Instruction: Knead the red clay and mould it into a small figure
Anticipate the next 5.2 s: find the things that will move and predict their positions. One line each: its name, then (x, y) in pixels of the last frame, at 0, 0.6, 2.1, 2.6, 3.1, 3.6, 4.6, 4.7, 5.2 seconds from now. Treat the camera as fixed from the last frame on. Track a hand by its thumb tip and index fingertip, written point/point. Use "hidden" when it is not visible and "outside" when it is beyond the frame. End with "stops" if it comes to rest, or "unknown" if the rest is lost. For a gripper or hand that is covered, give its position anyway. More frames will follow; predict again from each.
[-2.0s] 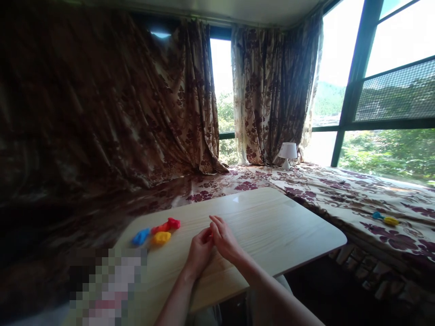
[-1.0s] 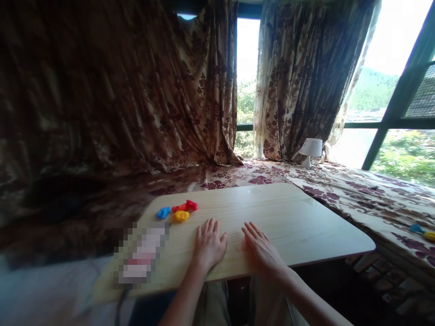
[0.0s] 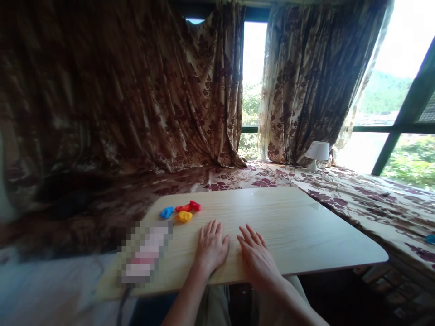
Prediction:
right hand: (243, 248)/(235, 235) (240, 246)/(235, 235) (252, 236)/(248, 226) (244, 225)/(242, 218) (236, 232)/(234, 221) (237, 250)/(230, 239) (254, 240)/(250, 228) (252, 255)/(244, 239) (259, 238)/(254, 227)

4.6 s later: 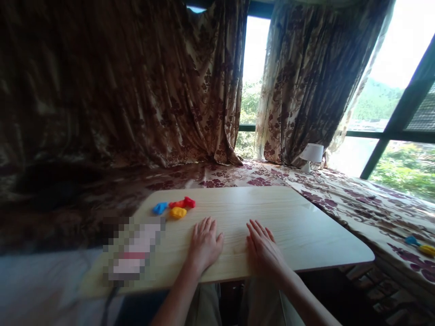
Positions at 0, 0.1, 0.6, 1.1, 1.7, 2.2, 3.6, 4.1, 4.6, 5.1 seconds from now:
pinkish-red clay lump: hidden hidden (253, 242) (254, 230) (224, 236) hidden hidden hidden (219, 243) hidden
right hand: (248, 236)/(245, 224) (246, 251)/(239, 234) (253, 234)/(249, 223) (246, 229)/(246, 219) (240, 225)/(235, 212) (261, 214)/(256, 210) (259, 217)/(256, 212) (258, 219)/(254, 213) stops

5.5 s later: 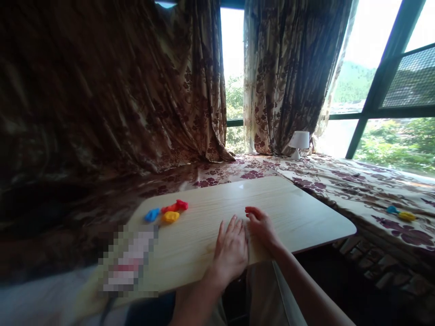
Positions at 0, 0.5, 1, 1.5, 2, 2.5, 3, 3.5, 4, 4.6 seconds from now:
left hand: (244, 238)/(246, 224) (220, 242)/(222, 228) (226, 218)/(221, 209) (251, 231)/(244, 218) (229, 253)/(231, 236) (229, 224)/(227, 214) (247, 232)/(245, 218) (227, 258)/(233, 240) (227, 229)/(222, 217) (229, 217)/(226, 212)

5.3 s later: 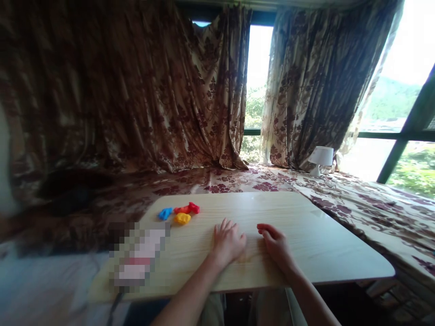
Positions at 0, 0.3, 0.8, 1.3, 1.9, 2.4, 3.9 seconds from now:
pinkish-red clay lump: (231, 254) (229, 257) hidden hidden hidden hidden (228, 225)
left hand: (246, 237)/(242, 229) (238, 254)/(237, 244) (210, 235)/(210, 224) (210, 240)/(209, 229) (211, 241)/(209, 230) (210, 241)/(210, 230) (228, 229)/(227, 218)
right hand: (262, 228)/(257, 226) (262, 229)/(256, 226) (231, 223)/(227, 220) (228, 252)/(224, 246) (235, 255)/(230, 241) (243, 239)/(240, 228) (236, 217)/(229, 229)

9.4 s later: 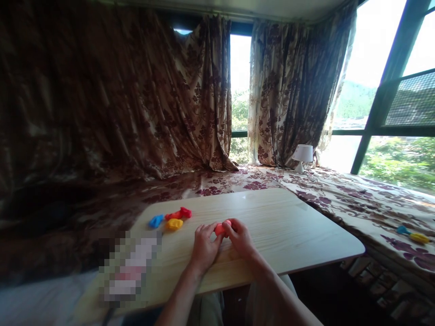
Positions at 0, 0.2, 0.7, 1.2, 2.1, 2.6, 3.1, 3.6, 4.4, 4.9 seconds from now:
right hand: (224, 222)/(223, 229) (226, 219)/(224, 228) (224, 222)/(221, 222) (228, 219)/(222, 219) (223, 228)/(220, 231) (226, 228)/(219, 228) (229, 229)/(221, 227) (221, 228)/(217, 225) stops

